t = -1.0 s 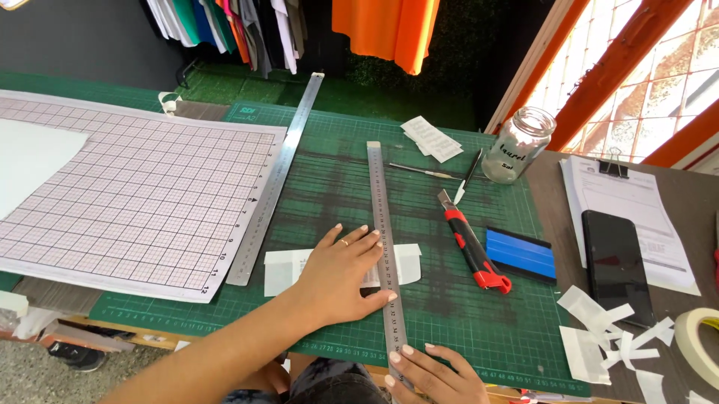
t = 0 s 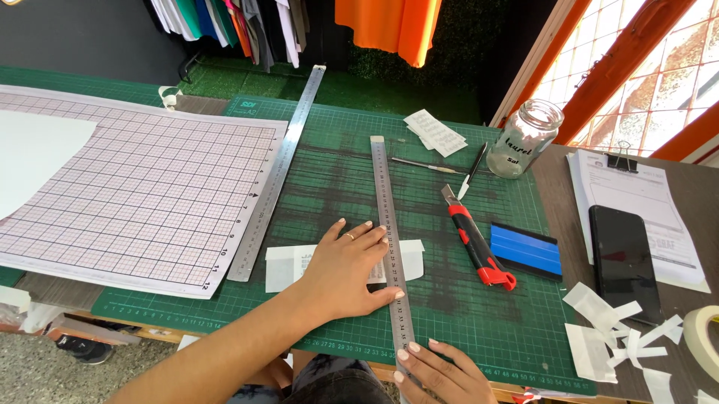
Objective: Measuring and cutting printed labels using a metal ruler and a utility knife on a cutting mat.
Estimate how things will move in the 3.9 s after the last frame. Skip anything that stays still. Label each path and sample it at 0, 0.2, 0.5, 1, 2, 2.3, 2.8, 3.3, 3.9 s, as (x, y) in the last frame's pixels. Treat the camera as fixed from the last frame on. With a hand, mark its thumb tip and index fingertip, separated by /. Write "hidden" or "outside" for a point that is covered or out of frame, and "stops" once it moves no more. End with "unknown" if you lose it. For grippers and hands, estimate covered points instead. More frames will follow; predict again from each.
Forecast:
red and black utility knife: (475, 241) (475, 241) (468, 244) (430, 286) (417, 309) (423, 347) (512, 317) (473, 267) (473, 267)
printed white label strip: (344, 265) (343, 264) (344, 266) (341, 267) (336, 266) (327, 269) (321, 266) (318, 268) (325, 264)
small white paper offcut: hidden hidden hidden hidden hidden (418, 264) (418, 264) (417, 264) (622, 365)
left hand: (400, 296)/(387, 246) (400, 296)/(386, 246) (404, 309)/(383, 255) (406, 319)/(390, 240) (407, 322)/(390, 247) (407, 322)/(385, 250) (405, 319)/(389, 241) (399, 319)/(386, 244) (375, 281)/(368, 221)
right hand: (398, 382)/(395, 374) (458, 320)/(447, 304) (473, 276)/(486, 243) (437, 312)/(444, 275) (430, 350)/(430, 304) (446, 389)/(436, 341) (514, 359)/(526, 312) (441, 294)/(414, 279) (612, 379)/(604, 361)

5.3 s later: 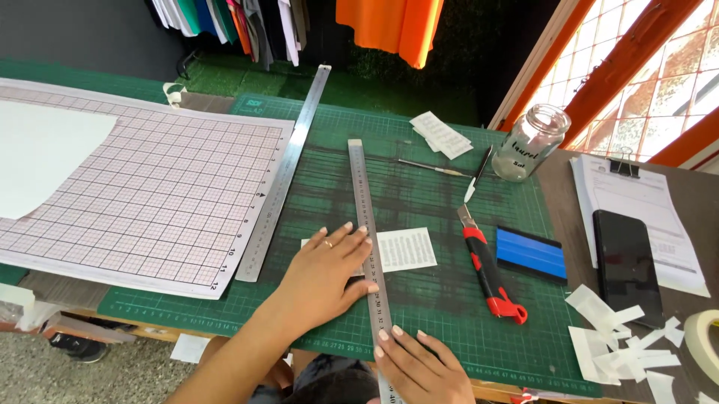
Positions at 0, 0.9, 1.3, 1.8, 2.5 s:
red and black utility knife: (489, 270) (489, 270) (489, 270) (484, 263) (438, 272)
left hand: (374, 283)/(370, 241) (375, 284)/(371, 242) (375, 284)/(371, 242) (377, 289)/(370, 244) (383, 304)/(372, 240)
right hand: (364, 400)/(374, 350) (364, 398)/(378, 348) (374, 395)/(379, 348) (485, 293)/(518, 260) (441, 298)/(461, 263)

